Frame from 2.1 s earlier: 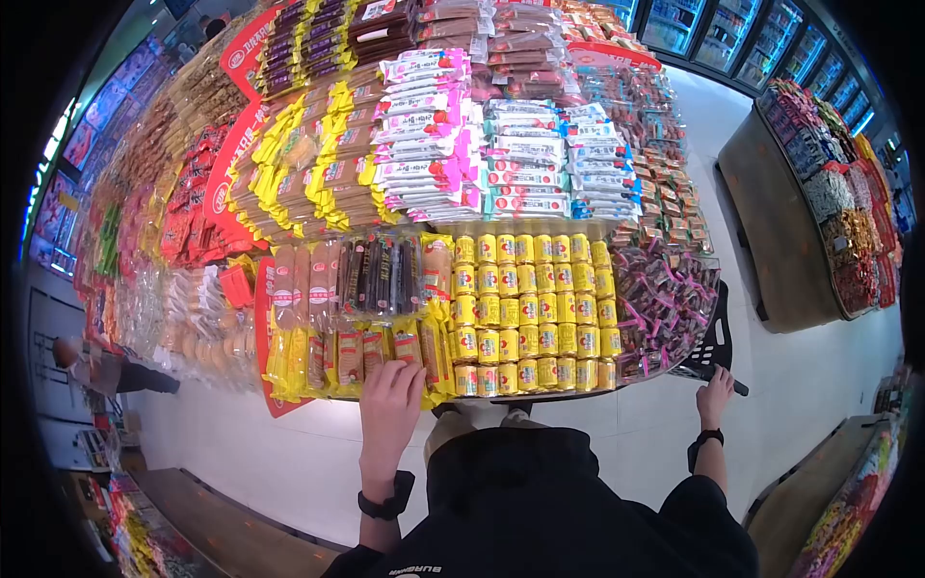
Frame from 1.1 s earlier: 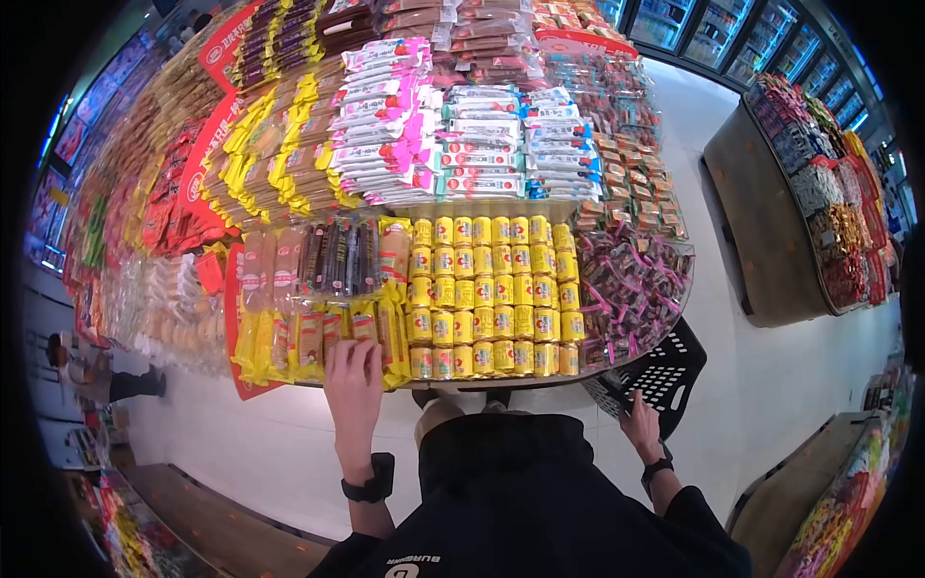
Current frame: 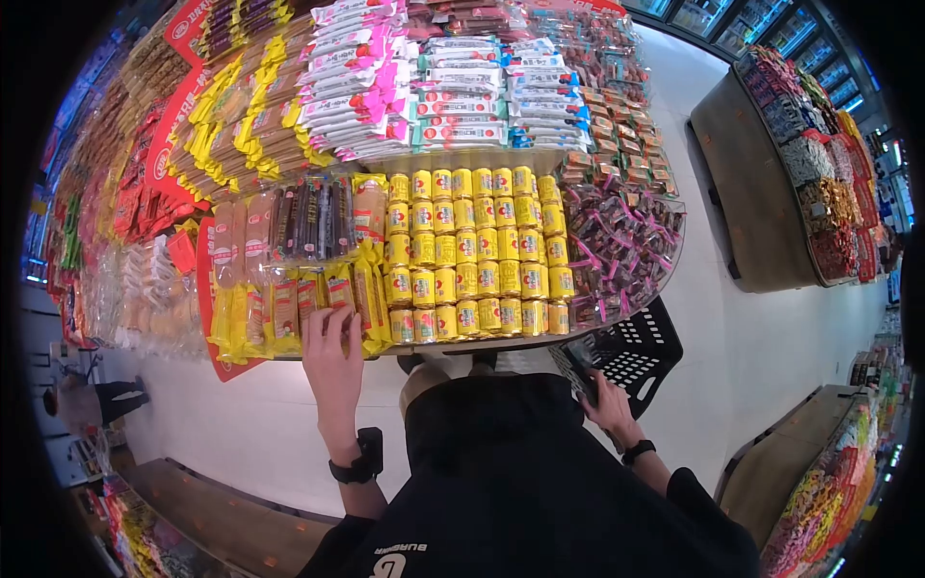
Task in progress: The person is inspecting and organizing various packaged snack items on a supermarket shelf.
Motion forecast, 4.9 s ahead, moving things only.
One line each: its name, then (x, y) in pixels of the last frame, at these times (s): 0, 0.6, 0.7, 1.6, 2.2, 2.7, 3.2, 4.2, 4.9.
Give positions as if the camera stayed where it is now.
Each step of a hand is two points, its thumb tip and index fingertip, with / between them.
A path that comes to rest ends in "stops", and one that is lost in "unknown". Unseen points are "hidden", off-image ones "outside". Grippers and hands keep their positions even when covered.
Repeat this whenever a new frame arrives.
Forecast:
small orange and green snack packet: hidden hidden hidden hidden (632, 184) (599, 188) (521, 237) (635, 156) hidden
right hand: (582, 395)/(592, 374) (604, 282)/(614, 273) (594, 277)/(605, 266) (587, 273)/(598, 262) (642, 202)/(630, 182) (601, 190)/(600, 161) (519, 254)/(527, 193) (622, 156)/(631, 155) (613, 197)/(615, 189)

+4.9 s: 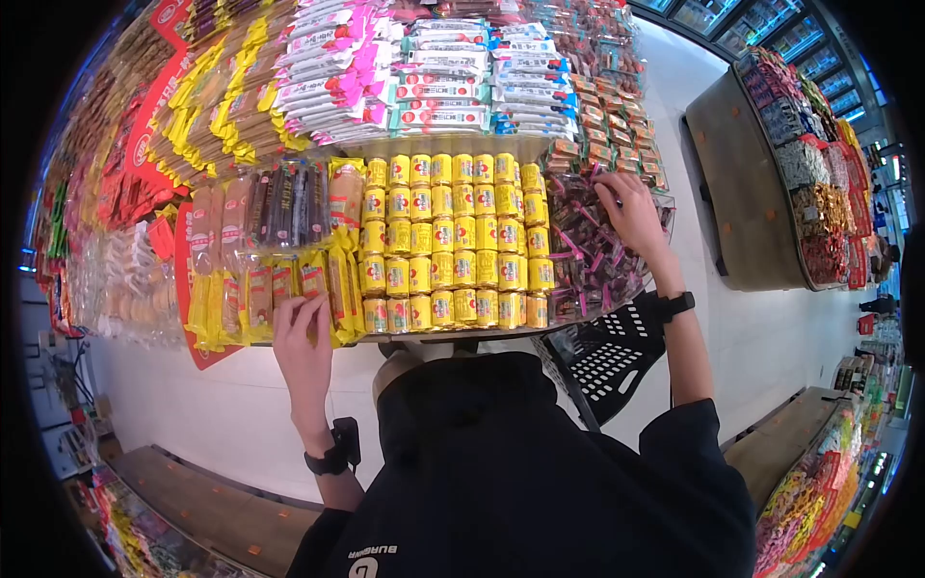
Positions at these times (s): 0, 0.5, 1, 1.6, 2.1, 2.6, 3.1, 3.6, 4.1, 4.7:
white and blue snack bar: hidden hidden hidden hidden hidden hidden outside outside outside (258, 73)
left hand: (321, 310)/(318, 297) (322, 313)/(319, 298) (322, 313)/(319, 298) (322, 312)/(319, 300) (325, 307)/(321, 299) (324, 297)/(320, 294) (327, 293)/(323, 293) (325, 292)/(319, 292) (261, 304)/(263, 288) (202, 327)/(201, 314)
right hand: (599, 189)/(601, 181) (596, 179)/(601, 172) (564, 201)/(568, 185) (654, 241)/(654, 232) (610, 244)/(611, 237) (567, 261)/(567, 249) (555, 234)/(556, 224) (510, 231)/(507, 222) (312, 15)/(275, 10) outside

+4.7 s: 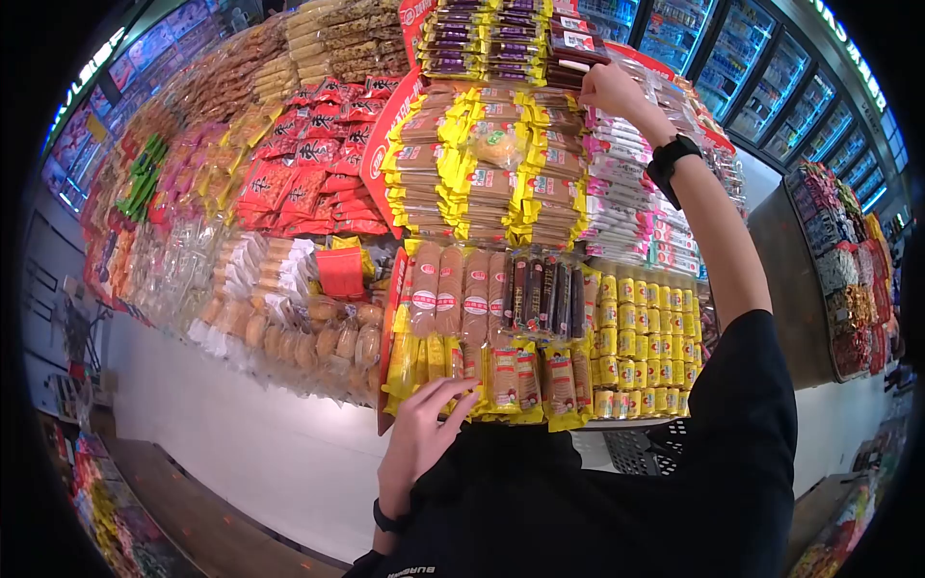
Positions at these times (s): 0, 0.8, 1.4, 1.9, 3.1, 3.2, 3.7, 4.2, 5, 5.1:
white and blue snack bar: (579, 171) (482, 342) (456, 332) (471, 326) (702, 277) (721, 259) (731, 231) (723, 230) stops
white and pink snack bar: hidden hidden hidden hidden (720, 210) (720, 210) (720, 210) (711, 217) (703, 327) (696, 330)
left hand: (471, 398)/(472, 385) (471, 351)/(474, 322) (464, 340)/(458, 312) (471, 335)/(463, 306) (635, 330)/(632, 302) (633, 326)/(630, 302) (639, 326)/(636, 312) (636, 342)/(632, 328) (691, 335)/(682, 318) (687, 334)/(679, 322)
right hand: (582, 97)/(586, 93) (458, 300)/(464, 298) (488, 345)/(484, 318) (504, 342)/(503, 314) (715, 290)/(720, 272) (732, 272)/(735, 253) (742, 238)/(742, 228) (712, 217)/(707, 210) (713, 340)/(716, 333) (712, 347)/(716, 335)

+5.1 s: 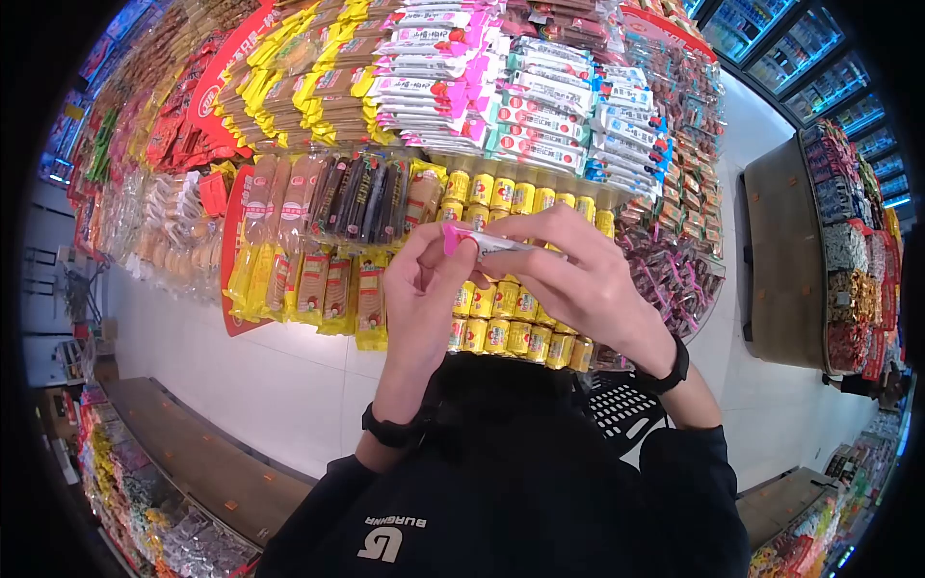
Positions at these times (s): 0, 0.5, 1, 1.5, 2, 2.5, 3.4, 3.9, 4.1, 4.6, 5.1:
white and pink snack bar: (484, 241) (496, 254) (497, 263) (495, 257) (450, 236) (410, 80) (402, 80) (417, 42) (428, 45) stops
white and pink snack bar: hidden hidden hidden hidden hidden hidden hidden hidden hidden (537, 74) (434, 265)
left hand: (467, 246)/(467, 227) (485, 259)/(468, 216) (466, 261)/(457, 237) (471, 264)/(457, 235) (437, 257)/(399, 204) (372, 258)/(346, 215) (372, 252)/(353, 210) (372, 250)/(354, 209) (366, 254)/(351, 214) (384, 259)/(381, 224) (429, 276)/(420, 235)
right hand: (517, 274)/(503, 254) (495, 291)/(507, 258) (512, 272)/(533, 223) (515, 276)/(526, 247) (487, 255)/(474, 223) (433, 93)/(425, 83) (430, 89)/(420, 73) (432, 37)/(438, 33) (499, 19)/(506, 14) (551, 88)/(549, 76) (450, 265)/(441, 252)

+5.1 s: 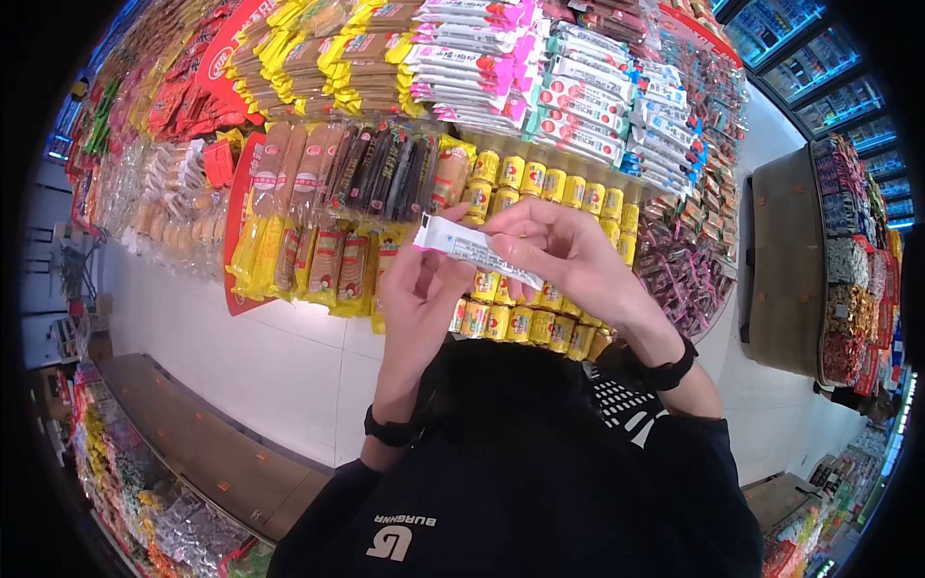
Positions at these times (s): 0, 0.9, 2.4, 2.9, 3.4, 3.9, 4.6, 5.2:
white and pink snack bar: (477, 250) (499, 270) (524, 261) (511, 270) (497, 273) (505, 118) outside outside
left hand: (469, 261)/(460, 216) (484, 255)/(494, 235) (520, 274)/(513, 240) (510, 280)/(503, 248) (498, 274)/(489, 264) (409, 252)/(423, 267) (344, 230)/(362, 251) (392, 231)/(404, 250)
right hand: (499, 252)/(486, 236) (489, 305)/(490, 297) (589, 269)/(581, 257) (572, 267)/(554, 270) (513, 300)/(523, 267) (514, 125)/(509, 86) outside (604, 86)/(608, 70)

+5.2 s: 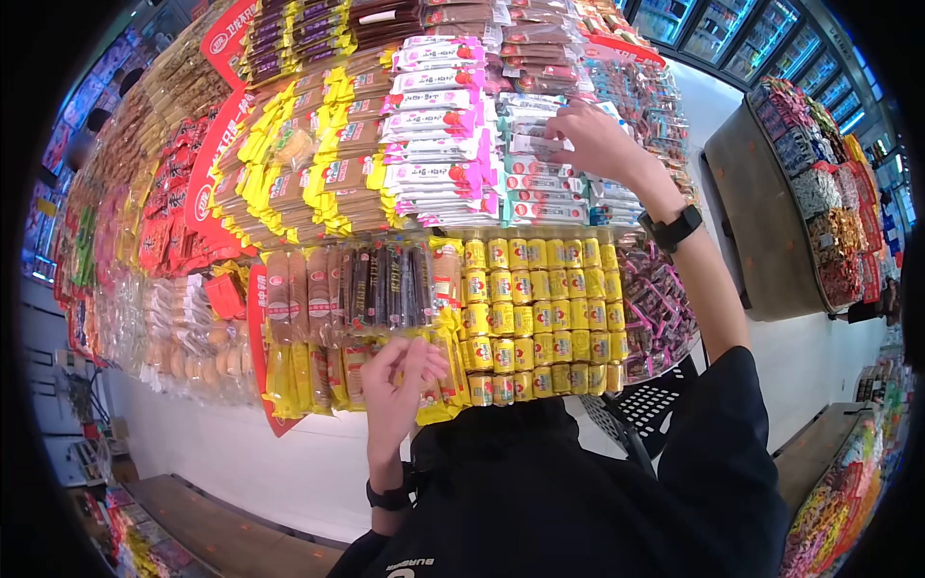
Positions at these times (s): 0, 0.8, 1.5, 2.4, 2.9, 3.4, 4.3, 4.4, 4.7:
white and pink snack bar: (541, 133) (528, 331) (514, 335) (544, 324) (533, 334) (531, 315) (435, 83) stops
left hand: (420, 342)/(433, 354) (528, 342)/(525, 320) (546, 342)/(526, 310) (541, 341)/(528, 318) (527, 340)/(522, 335) (502, 338)/(489, 305) (444, 351)/(450, 341) (448, 350)/(454, 340) (465, 354)/(472, 345)
right hand: (556, 153)/(556, 136) (571, 343)/(573, 335) (565, 360)/(573, 347) (581, 343)/(583, 307) (570, 347)/(571, 335) (559, 331)/(554, 310) (458, 79)/(465, 68) (500, 57)/(504, 47) (547, 125)/(547, 115)

